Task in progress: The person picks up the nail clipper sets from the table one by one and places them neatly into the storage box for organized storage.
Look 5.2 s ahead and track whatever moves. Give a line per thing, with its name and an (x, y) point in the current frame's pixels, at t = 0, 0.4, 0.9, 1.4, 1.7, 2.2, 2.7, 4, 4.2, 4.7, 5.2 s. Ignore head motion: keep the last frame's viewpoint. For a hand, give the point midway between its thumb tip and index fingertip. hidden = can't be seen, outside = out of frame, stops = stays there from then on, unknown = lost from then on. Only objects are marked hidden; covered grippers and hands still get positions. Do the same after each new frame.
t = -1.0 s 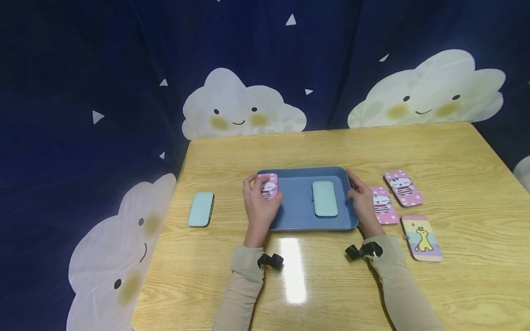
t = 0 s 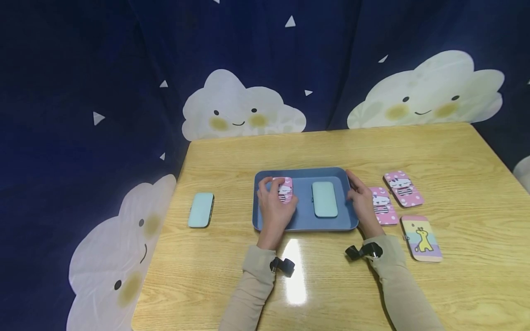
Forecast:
pink zebra nail clipper case: (282, 192) (288, 194) (295, 195) (299, 199) (299, 198) (299, 199) (299, 198) stops
left hand: (291, 189) (297, 189) (303, 189) (305, 189) (305, 189) (305, 189) (303, 189) (308, 188) stops

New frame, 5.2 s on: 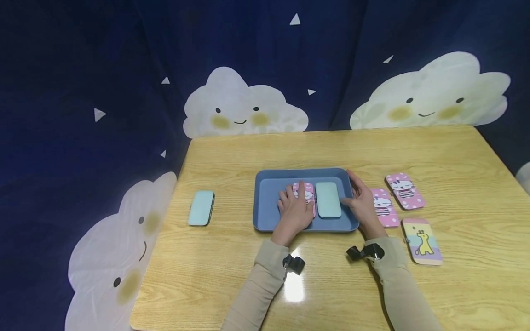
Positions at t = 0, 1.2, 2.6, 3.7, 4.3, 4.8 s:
left hand: (309, 190) (309, 190) (308, 190) (300, 192) (287, 190) (272, 189)

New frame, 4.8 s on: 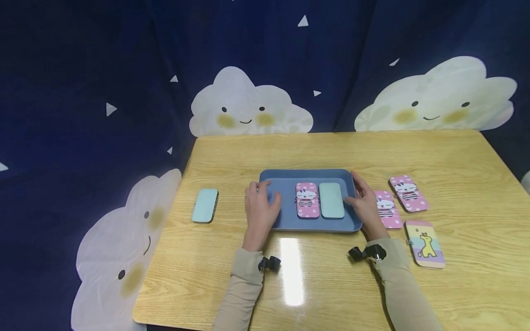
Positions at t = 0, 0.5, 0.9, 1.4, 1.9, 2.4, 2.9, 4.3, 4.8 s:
mint green nail clipper case: (205, 205) (205, 205) (205, 205) (205, 205) (205, 205) (204, 205) (207, 203) (217, 204) (218, 204)
left hand: (276, 188) (259, 188) (252, 189) (237, 190) (229, 192) (220, 195) (215, 196) (221, 194) (222, 194)

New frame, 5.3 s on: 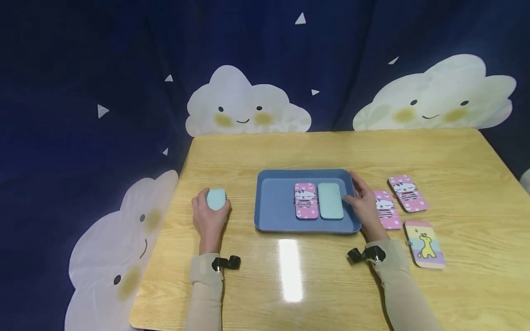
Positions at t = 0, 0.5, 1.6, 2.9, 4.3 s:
mint green nail clipper case: (216, 204) (218, 205) (227, 205) (244, 200) (264, 196)
left hand: (221, 195) (223, 193) (226, 190) (244, 185) (264, 180)

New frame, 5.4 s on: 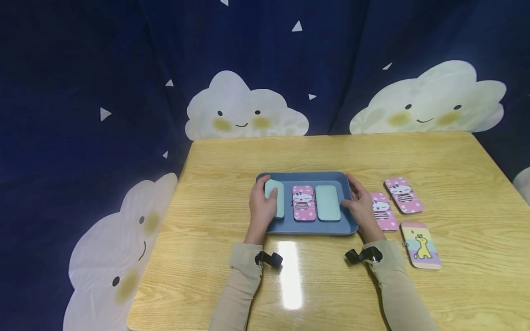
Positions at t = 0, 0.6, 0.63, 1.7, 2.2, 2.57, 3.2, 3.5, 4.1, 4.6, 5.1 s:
left hand: (275, 182) (278, 185) (278, 185) (281, 188) (281, 189) (281, 189) (282, 190) (284, 189) (273, 187) (264, 183) (260, 182)

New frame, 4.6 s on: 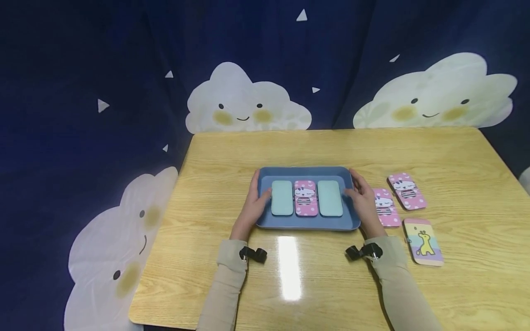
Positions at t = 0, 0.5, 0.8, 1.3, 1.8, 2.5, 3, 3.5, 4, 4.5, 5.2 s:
right hand: (350, 179) (350, 180) (350, 178) (349, 175) (350, 172) (375, 181) (384, 195) (382, 197) (380, 196) (381, 195) (385, 194)

